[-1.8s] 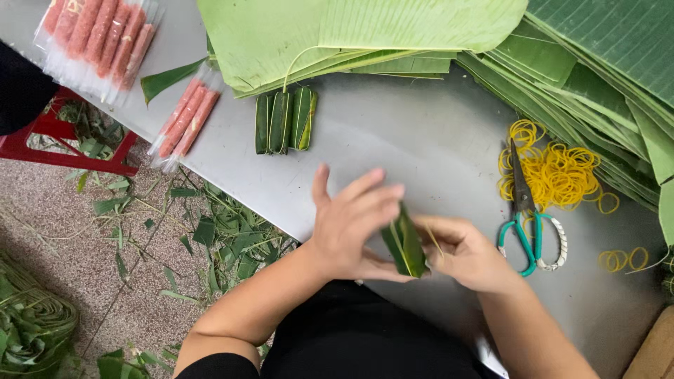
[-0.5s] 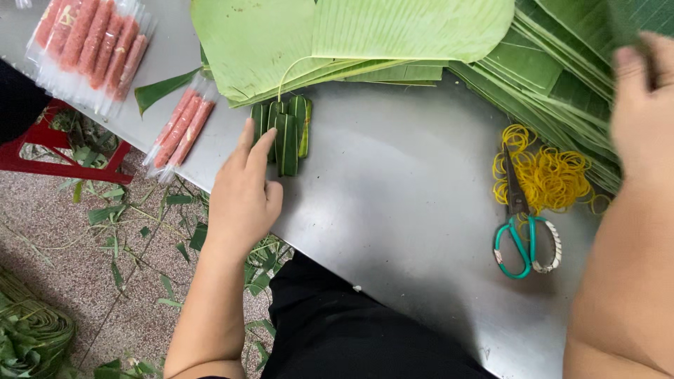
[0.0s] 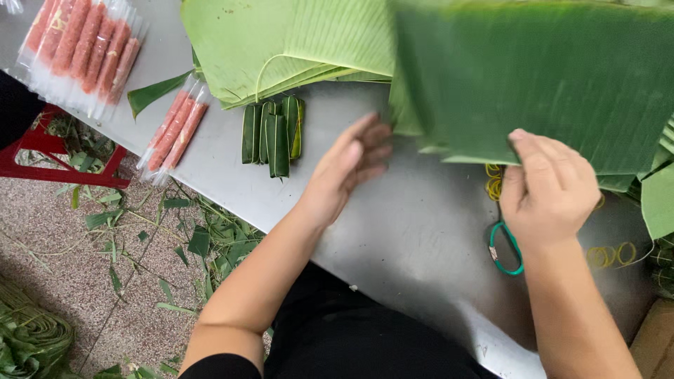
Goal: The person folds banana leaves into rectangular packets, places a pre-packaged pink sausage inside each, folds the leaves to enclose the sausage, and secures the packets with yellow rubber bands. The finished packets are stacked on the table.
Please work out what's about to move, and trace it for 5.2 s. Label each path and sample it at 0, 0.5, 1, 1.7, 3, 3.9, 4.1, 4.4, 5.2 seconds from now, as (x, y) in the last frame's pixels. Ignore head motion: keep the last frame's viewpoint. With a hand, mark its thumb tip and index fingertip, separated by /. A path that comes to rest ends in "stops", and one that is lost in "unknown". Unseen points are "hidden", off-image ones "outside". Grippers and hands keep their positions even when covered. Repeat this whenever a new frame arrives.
stack of dark green banana leaves: (532, 84) (528, 88) (528, 99) (460, 125) (473, 138) (443, 125) (501, 123) (453, 118) (412, 140)
left hand: (355, 143)/(371, 113) (402, 71)/(379, 34) (399, 125)/(401, 99) (338, 154)/(343, 142) (340, 166)/(369, 154) (276, 151)/(296, 154) (4, 194)/(45, 186) (180, 202)/(252, 173) (337, 156)/(347, 149)
right hand: (529, 156)/(528, 138) (506, 151)/(535, 124) (627, 159)/(653, 121) (615, 140)/(582, 115) (528, 184)/(537, 149) (472, 188)/(476, 152) (507, 177)/(496, 146) (446, 180)/(431, 157) (430, 200)/(424, 200)

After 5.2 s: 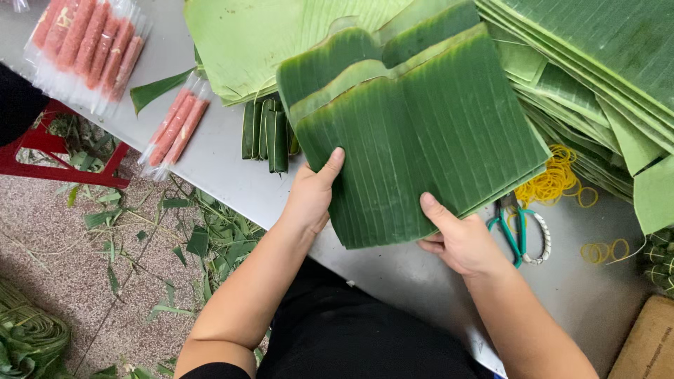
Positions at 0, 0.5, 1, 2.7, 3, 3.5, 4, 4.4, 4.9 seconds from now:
stack of dark green banana leaves: (411, 137) (211, 102) (387, 131) (368, 172) (388, 183) (388, 176) stops
bunch of narrow banana leaf strips: hidden hidden hidden hidden (635, 190) (269, 188) (113, 181) (183, 169) (274, 137)
pale rounded banana leaf: (348, 13) (348, 13) (348, 13) (348, 13) (348, 13) (348, 13) (348, 13) (348, 13) (403, 109)
left hand: (337, 153)/(346, 147) (219, 100)/(248, 86) (358, 167)/(362, 150) (343, 169)/(342, 138) (366, 184)/(340, 136) (309, 166)/(344, 172) (155, 188)/(143, 154) (215, 196)/(223, 178) (311, 159)/(319, 142)
right hand: (428, 197)/(422, 198) (580, 281)/(570, 264) (406, 211)/(409, 190) outside (611, 217)/(584, 213) (420, 230)/(419, 243) (338, 296)/(330, 277) (388, 79)/(375, 87) (429, 166)/(414, 172)

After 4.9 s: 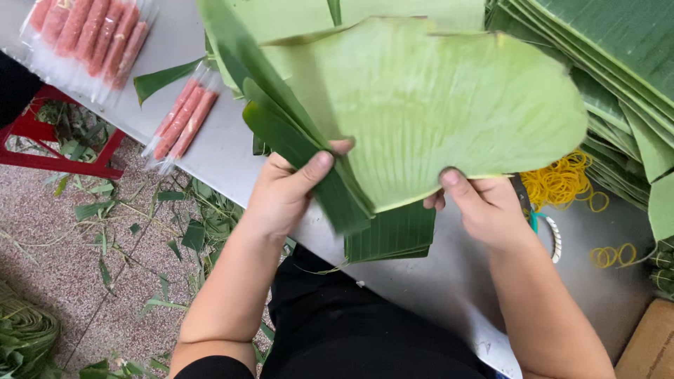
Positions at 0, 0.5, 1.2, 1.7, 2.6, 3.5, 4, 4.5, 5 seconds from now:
bunch of narrow banana leaf strips: (290, 132) (253, 126) (201, 158) (309, 195) (351, 251) (384, 344) (350, 280) (242, 229) (323, 192)
pale rounded banana leaf: (442, 111) (345, 127) (219, 126) (343, 171) hidden hidden hidden hidden (348, 175)
rectangular green banana leaf piece: hidden hidden hidden (416, 192) (402, 175) (402, 180) stops
left hand: (328, 156)/(335, 138) (295, 162)/(303, 158) (243, 180)/(252, 162) (325, 216)/(345, 217) (338, 276)/(329, 231) (371, 297)/(367, 290) (357, 321)/(357, 313) (254, 261)/(248, 253) (341, 212)/(352, 208)
right hand: (448, 168)/(432, 174) (398, 173)/(385, 177) (376, 189)/(380, 143) (444, 222)/(446, 212) (369, 217)/(361, 167) (360, 215)/(361, 162) (359, 211)/(361, 159) (382, 236)/(383, 214) (420, 149)/(423, 134)

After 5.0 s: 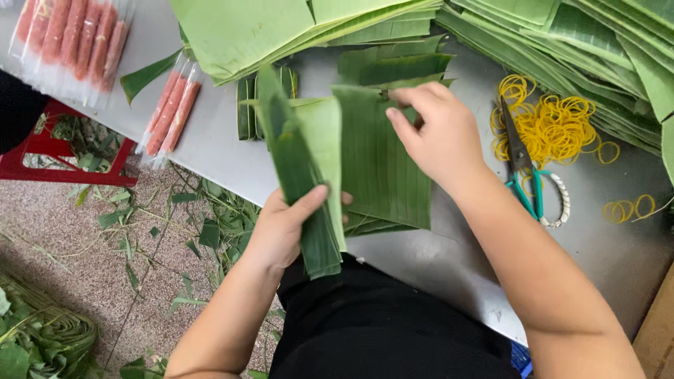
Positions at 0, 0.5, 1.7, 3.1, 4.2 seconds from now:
bunch of narrow banana leaf strips: (300, 174) (131, 152) (398, 248) (392, 167) (392, 160)
pale rounded banana leaf: (321, 153) (157, 114) hidden (415, 157) hidden
pink sausage in clear wrapper: (181, 117) (181, 117) (181, 117) (392, 185) hidden
left hand: (319, 192)/(333, 188) (203, 189)/(201, 160) (394, 240)/(392, 235) (358, 186)/(359, 182) (386, 172)/(380, 154)
right hand: (394, 118)/(396, 102) (390, 103)/(397, 93) (396, 212)/(415, 209) (426, 181)/(431, 198) (401, 173)/(402, 152)

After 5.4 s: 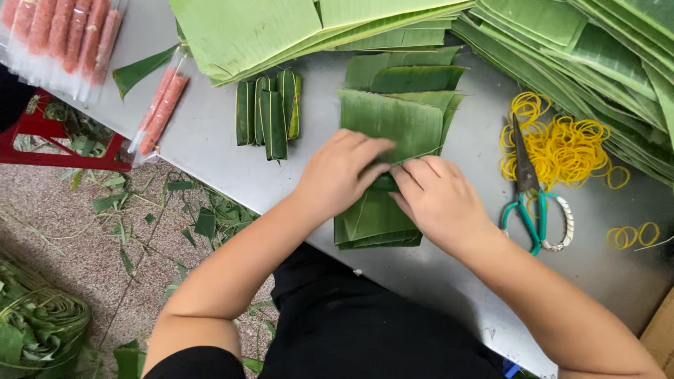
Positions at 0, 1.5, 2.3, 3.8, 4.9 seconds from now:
folded banana leaf packet: hidden (370, 151) (391, 208) (392, 215) (396, 228)
left hand: (386, 177)/(386, 158) (382, 175)/(379, 135) (382, 244)/(386, 164) (385, 267)/(389, 188) (397, 272)/(388, 184)
right hand: (397, 198)/(396, 170) (404, 176)/(407, 122) (389, 253)/(395, 189) (414, 207)/(410, 182) (608, 182)/(620, 185)

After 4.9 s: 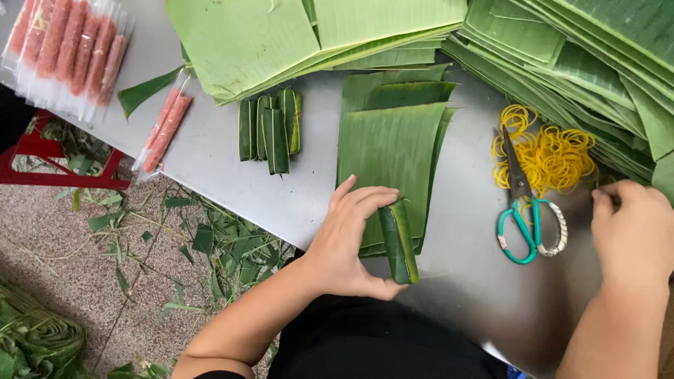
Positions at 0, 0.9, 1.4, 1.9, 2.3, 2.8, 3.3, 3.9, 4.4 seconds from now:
folded banana leaf packet: (398, 240) (353, 194) (375, 222) (367, 230) (362, 231) (383, 253) (243, 157) (253, 125) (253, 125)
yellow rubber band: (600, 191) (356, 215) (365, 220) (402, 198) (395, 218) (400, 260) hidden hidden hidden
rectangular green banana leaf piece: (388, 168) (388, 168) (388, 168) (388, 168) (388, 168) (388, 168) (388, 168) (395, 175) (282, 50)
left hand: (400, 283)/(390, 197) (374, 242)/(353, 159) (367, 257)/(394, 190) (387, 254)/(342, 198) (387, 265)/(347, 185) (378, 300)/(399, 208) (275, 192)/(231, 124) (356, 196)/(349, 167) (245, 159)/(241, 140)
right hand: (597, 193)/(608, 195) (387, 260)/(388, 257) (382, 267)/(383, 256) (415, 218)/(397, 186) (396, 242)/(378, 204) (409, 232)/(391, 222) (383, 245)/(379, 213) (399, 235)/(415, 235) (406, 232)/(415, 193)

